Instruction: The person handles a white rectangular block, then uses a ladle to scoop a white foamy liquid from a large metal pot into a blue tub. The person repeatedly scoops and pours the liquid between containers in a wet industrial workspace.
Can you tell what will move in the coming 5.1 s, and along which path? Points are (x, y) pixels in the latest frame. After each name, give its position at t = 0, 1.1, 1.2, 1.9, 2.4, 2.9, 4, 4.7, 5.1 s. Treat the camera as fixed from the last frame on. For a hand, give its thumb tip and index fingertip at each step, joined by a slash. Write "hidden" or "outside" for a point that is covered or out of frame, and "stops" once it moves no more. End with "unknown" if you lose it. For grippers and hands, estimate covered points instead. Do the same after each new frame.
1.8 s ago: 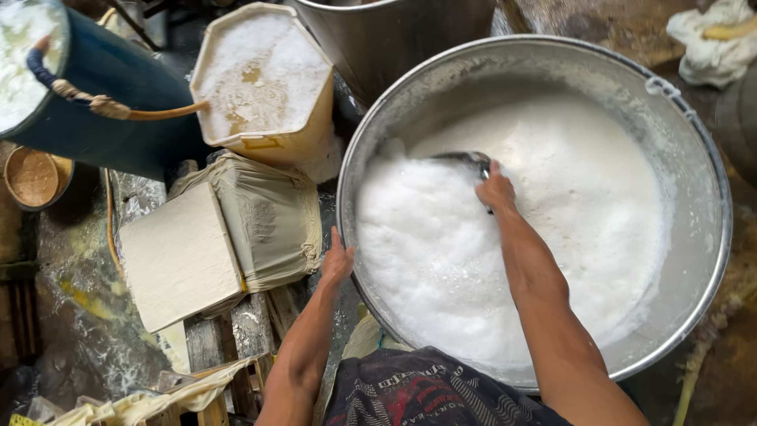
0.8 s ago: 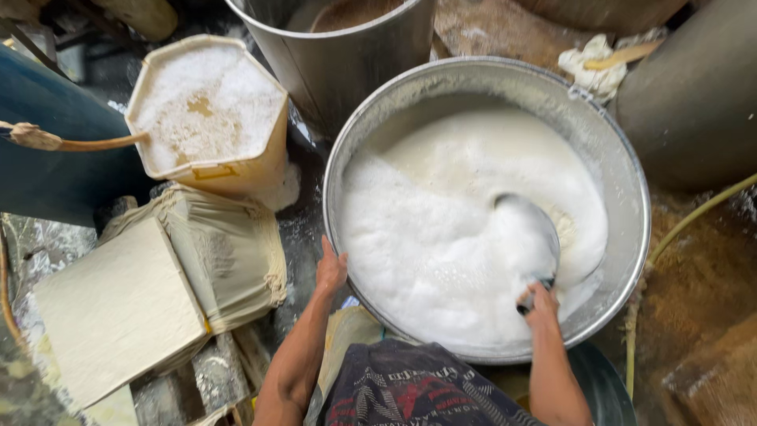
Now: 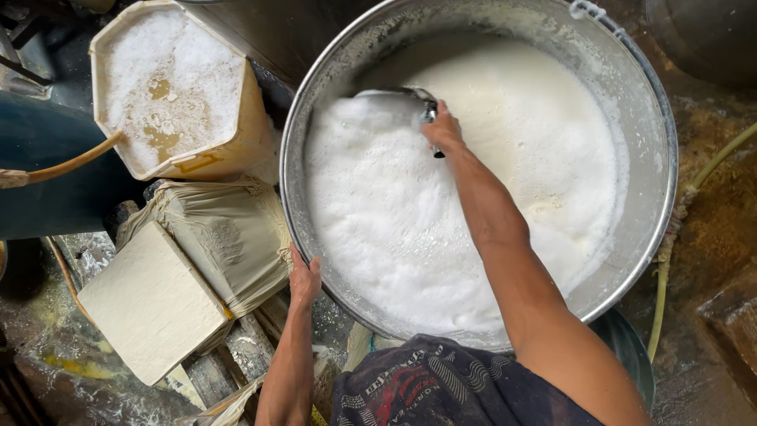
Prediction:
wide metal ladle pan with handle: (400, 103) (548, 220) (534, 215) (395, 97) (431, 142) (536, 198) (395, 105) (477, 184) (504, 246)
left hand: (315, 260)/(288, 242) (326, 244)/(299, 224) (326, 245)/(299, 226) (312, 256)/(286, 238) (314, 251)/(287, 234) (325, 242)/(298, 224) (312, 257)/(285, 237) (319, 239)/(303, 216) (328, 229)/(312, 206)
right hand: (422, 125)/(440, 100) (550, 258)/(568, 241) (539, 256)/(554, 240) (425, 128)/(438, 105) (457, 165)/(466, 131) (547, 231)/(570, 204) (423, 133)/(433, 109) (496, 210)/(507, 182) (506, 287)/(534, 251)

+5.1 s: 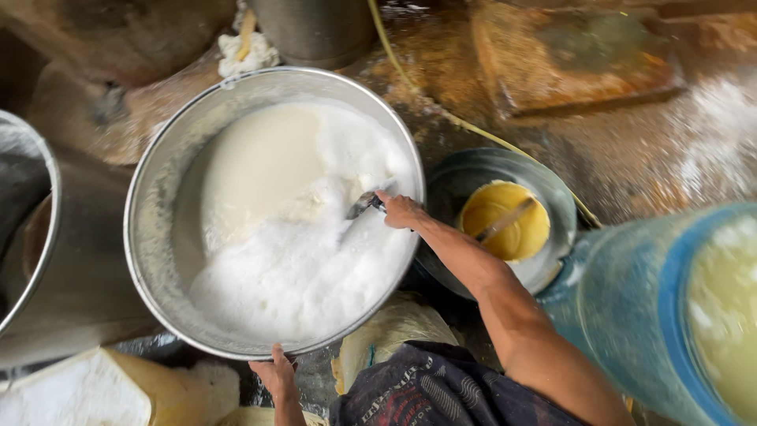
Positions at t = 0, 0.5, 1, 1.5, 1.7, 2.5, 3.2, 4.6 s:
wide metal ladle pan with handle: (362, 206) (422, 177) outside (755, 322) (753, 298) (492, 218) (670, 180) (633, 210)
left hand: (276, 345)/(249, 351) (269, 343)/(283, 341) (446, 283)/(439, 282) (479, 285)/(468, 281) (472, 281)/(461, 275) (371, 258)/(358, 255) (457, 235)/(443, 221) (430, 266)/(415, 256)
right hand: (392, 219)/(377, 189) (484, 258)/(485, 231) (744, 359)/outside (700, 364)/(695, 367) (718, 361)/(716, 369) (538, 263)/(543, 271) (635, 241)/(639, 231) (653, 280)/(647, 286)

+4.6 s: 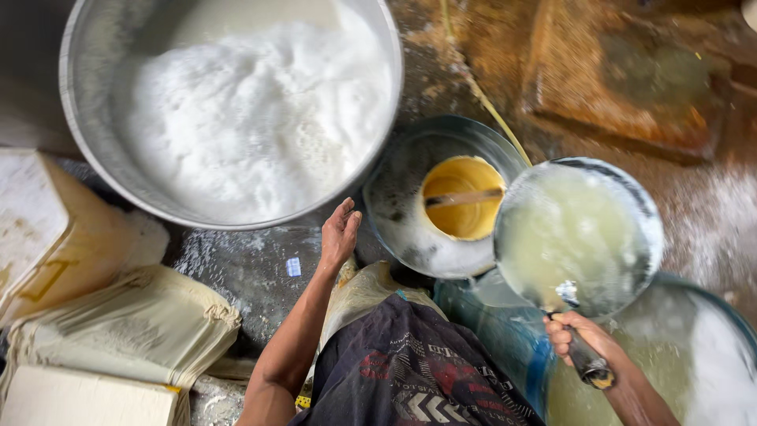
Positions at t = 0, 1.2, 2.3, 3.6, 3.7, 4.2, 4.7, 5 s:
wide metal ladle pan with handle: (577, 246) (675, 335) (622, 271) outside outside (190, 43) (190, 89) (243, 76)
left hand: (356, 214)/(349, 200) (419, 230)/(419, 217) (380, 216)/(375, 201) (232, 223)/(199, 229) (231, 226)/(199, 233) (232, 241)/(197, 249) (226, 233)/(191, 241) (222, 219)/(189, 225)
right hand: (557, 317)/(548, 321) (609, 359)/(623, 363) (580, 331)/(571, 336) (348, 23)/(354, 15) (322, 27)/(327, 24) (209, 46)/(213, 44) (214, 89)/(204, 64) (262, 81)/(253, 53)

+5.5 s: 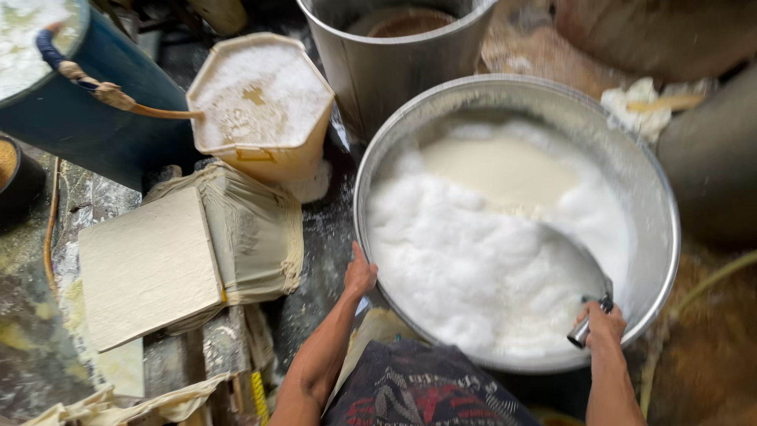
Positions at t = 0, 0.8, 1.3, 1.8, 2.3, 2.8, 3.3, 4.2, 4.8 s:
wide metal ladle pan with handle: (574, 270) (474, 164) (458, 183) (525, 234) (546, 274) (495, 175) (451, 177) (565, 281) (488, 192)
left hand: (374, 266)/(350, 242) (350, 283)/(329, 259) (345, 278)/(323, 254) (362, 267)/(341, 243) (366, 272)/(344, 247) (356, 282)/(333, 257) (352, 282)/(328, 258) (365, 272)/(343, 247) (355, 279)/(332, 255)
right hand: (582, 299)/(592, 293) (487, 189)/(490, 188) (468, 197)/(479, 183) (531, 253)/(553, 236) (549, 309)/(553, 311) (502, 205)/(502, 206) (464, 191)/(478, 176) (571, 318)/(581, 312) (499, 222)/(497, 226)

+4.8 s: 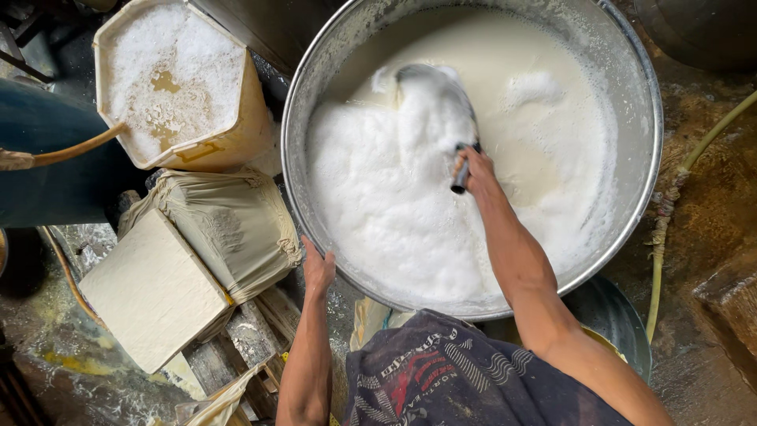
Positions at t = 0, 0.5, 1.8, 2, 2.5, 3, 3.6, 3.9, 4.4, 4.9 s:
wide metal ladle pan with handle: (439, 111) (388, 112) (491, 155) (456, 110) (385, 103) (443, 148) (504, 214) (478, 257) outside outside
left hand: (330, 253)/(300, 237) (327, 259)/(296, 243) (334, 250)/(301, 232) (331, 253)/(298, 236) (327, 260)/(295, 244) (330, 245)/(299, 227) (341, 232)/(321, 206) (346, 231)/(330, 199) (409, 298)/(407, 297) outside
right hand: (461, 142)/(460, 146) (408, 125)/(416, 98) (503, 194)/(504, 196) (473, 145)/(473, 150) (412, 116)/(418, 94) (464, 161)/(470, 144) (513, 238)/(524, 220) (495, 308)/(524, 276) outside outside

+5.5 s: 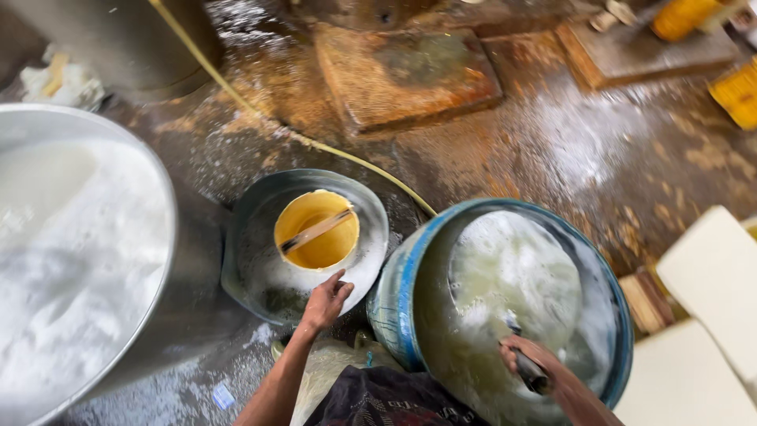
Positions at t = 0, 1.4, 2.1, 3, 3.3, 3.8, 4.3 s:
wide metal ladle pan with handle: (516, 284) (206, 147) (550, 296) (475, 243) (369, 220) (215, 186) (392, 156)
left hand: (350, 287)/(342, 270) (191, 270)/(183, 262) (403, 285)/(404, 269) (278, 277)/(266, 265) (193, 306)/(172, 301) (195, 309)/(177, 302) (321, 260)/(316, 244)
right hand: (503, 335)/(504, 344) (260, 205)/(266, 198) (540, 331)/(547, 341) (491, 303)/(485, 314) (403, 273)/(402, 284) (260, 225)/(265, 231) (376, 215)/(381, 209)

